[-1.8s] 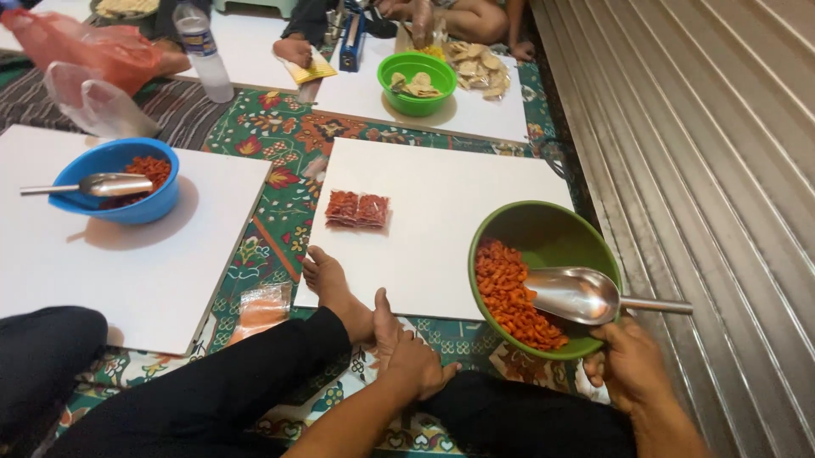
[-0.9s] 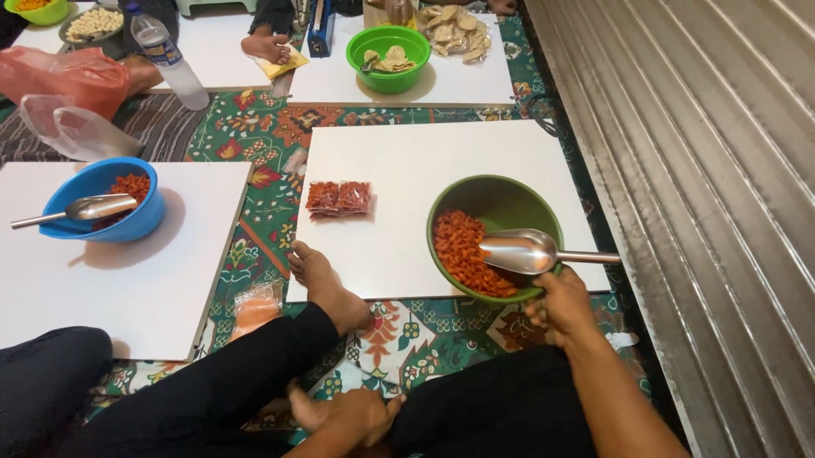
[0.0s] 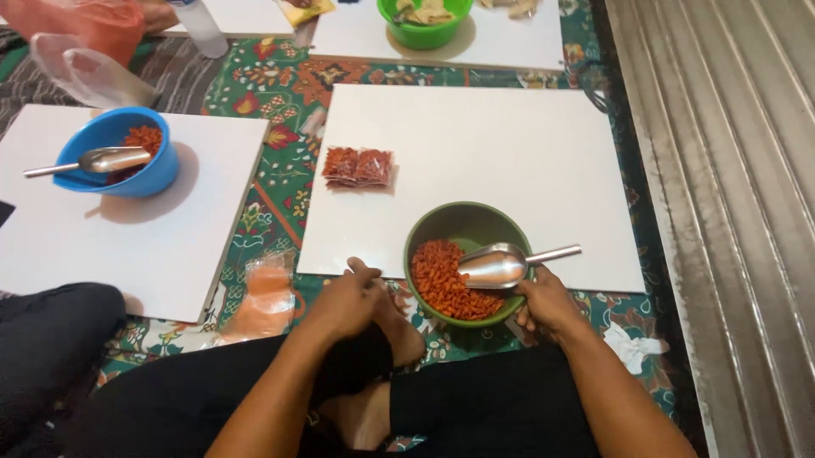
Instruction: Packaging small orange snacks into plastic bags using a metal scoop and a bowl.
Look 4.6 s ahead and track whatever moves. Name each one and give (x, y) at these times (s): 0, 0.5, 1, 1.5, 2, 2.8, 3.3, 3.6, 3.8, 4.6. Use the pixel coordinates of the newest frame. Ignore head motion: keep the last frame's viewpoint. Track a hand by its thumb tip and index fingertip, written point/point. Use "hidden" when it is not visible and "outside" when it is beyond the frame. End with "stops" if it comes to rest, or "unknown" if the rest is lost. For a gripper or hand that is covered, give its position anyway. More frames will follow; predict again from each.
olive green bowl of orange snacks: (469, 263) (443, 299) (446, 317) (452, 318) (447, 316) (443, 309) (443, 312) (427, 298) stops
stack of empty plastic bags: (262, 299) (262, 299) (262, 299) (262, 299) (240, 268) (254, 288) (255, 300) (239, 308) (250, 307) (235, 292)
left hand: (382, 294)/(382, 283) (373, 314)/(370, 315) (284, 310)/(273, 318) (296, 302)/(241, 265) (280, 300)/(238, 263) (257, 292)/(234, 273) (255, 294)/(239, 284) (250, 299)/(236, 283) (259, 294)/(243, 288) (243, 275)/(241, 272)
right hand: (522, 292)/(528, 278) (500, 303)/(501, 278) (497, 322)/(489, 302) (501, 322)/(494, 307) (499, 319)/(491, 303) (497, 317)/(487, 303) (499, 318)/(491, 300) (513, 236)/(531, 194) (481, 215)/(505, 178) (531, 255)/(534, 243)

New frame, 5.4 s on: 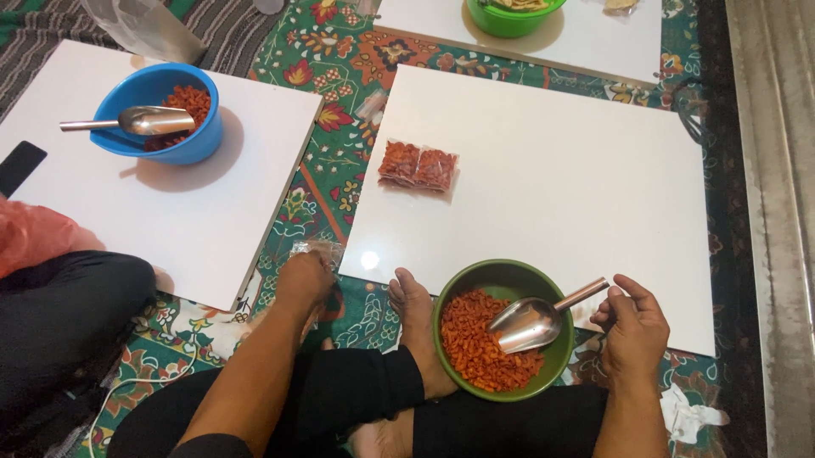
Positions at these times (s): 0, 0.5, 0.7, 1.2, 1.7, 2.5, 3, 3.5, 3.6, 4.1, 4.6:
small clear plastic bag: hidden hidden hidden hidden hidden (347, 265) (409, 303) (485, 375) (494, 373) (516, 328) (510, 324)
left hand: (324, 264)/(318, 267) (316, 265)/(314, 266) (319, 264)/(310, 269) (312, 262)/(309, 275) (318, 259)/(311, 267) (325, 250)/(336, 260) (392, 264)/(390, 271) (469, 329)/(470, 336) (478, 348)/(484, 345) (473, 361)/(475, 347) (460, 347)/(457, 322)
right hand: (615, 290)/(618, 276) (615, 290)/(617, 277) (618, 287)/(620, 276) (612, 279)/(625, 269) (617, 273)/(630, 263) (698, 252)/(675, 234) (659, 286)/(652, 269) (501, 340)/(497, 335) (516, 324)/(513, 322) (564, 298)/(566, 299) (566, 302)/(566, 296)

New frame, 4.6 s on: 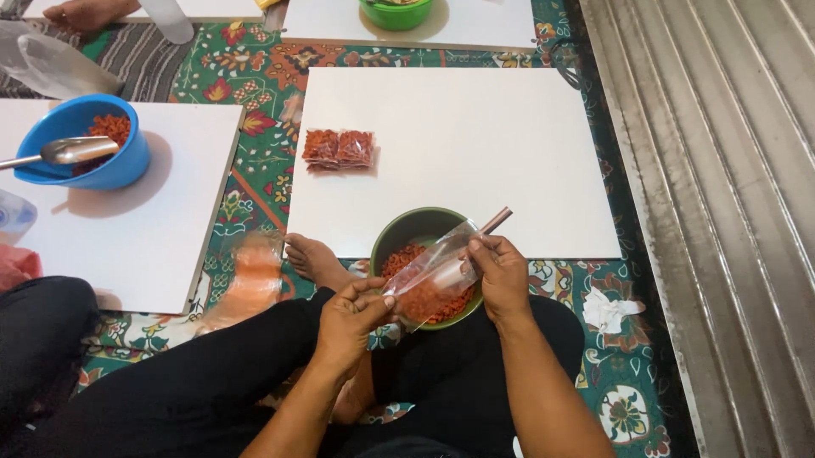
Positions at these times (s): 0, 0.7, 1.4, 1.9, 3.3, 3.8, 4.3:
small clear plastic bag: (430, 275) (383, 270) (388, 336) (393, 322) (392, 318) (404, 314) (401, 317)
left hand: (388, 302)/(385, 284) (359, 285)/(347, 280) (388, 297)/(382, 288) (383, 293)/(391, 303) (374, 294)/(380, 318) (385, 303)/(386, 306) (390, 307)/(388, 299)
right hand: (474, 246)/(475, 242) (368, 328)/(374, 290) (397, 300)/(396, 302) (406, 293)/(404, 303) (403, 302)/(402, 307) (410, 300)/(405, 287) (402, 308)/(398, 292)

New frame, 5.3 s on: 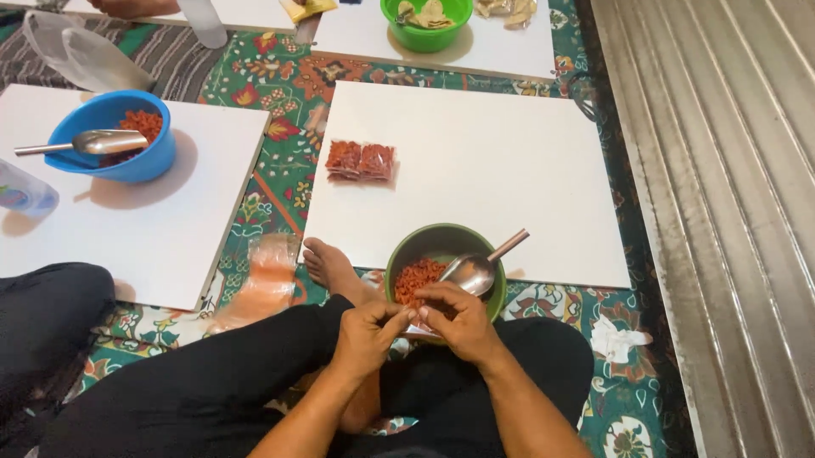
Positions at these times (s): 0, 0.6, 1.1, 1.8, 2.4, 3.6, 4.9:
small clear plastic bag: (420, 324) (420, 324) (418, 324) (414, 337) (401, 323) (394, 333) (375, 303)
left hand: (408, 315)/(407, 315) (412, 314)/(409, 305) (409, 316)/(408, 297) (408, 306)/(408, 304) (390, 302)/(385, 289) (378, 325)/(377, 325) (356, 305)/(366, 287)
right hand: (422, 314)/(417, 296) (422, 309)/(420, 305) (421, 309)/(421, 305) (415, 315)/(410, 311) (410, 322)/(407, 316) (390, 340)/(388, 342) (496, 243)/(499, 247)

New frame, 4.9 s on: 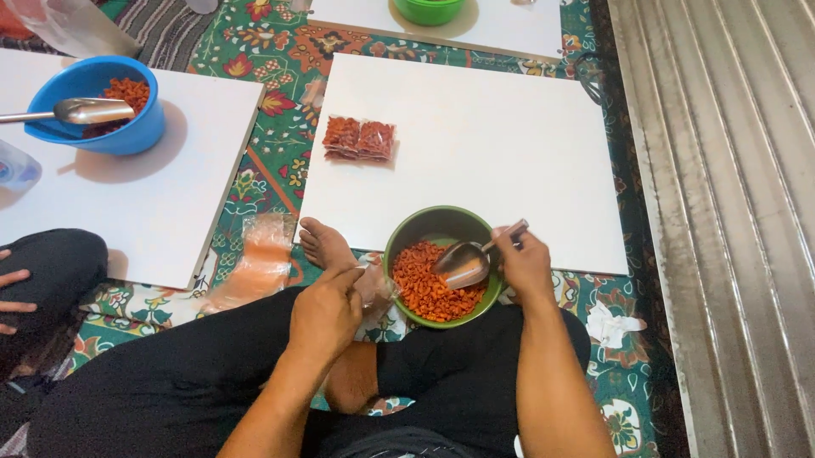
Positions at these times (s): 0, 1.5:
left hand: (354, 290)/(365, 272) (402, 298)/(395, 273)

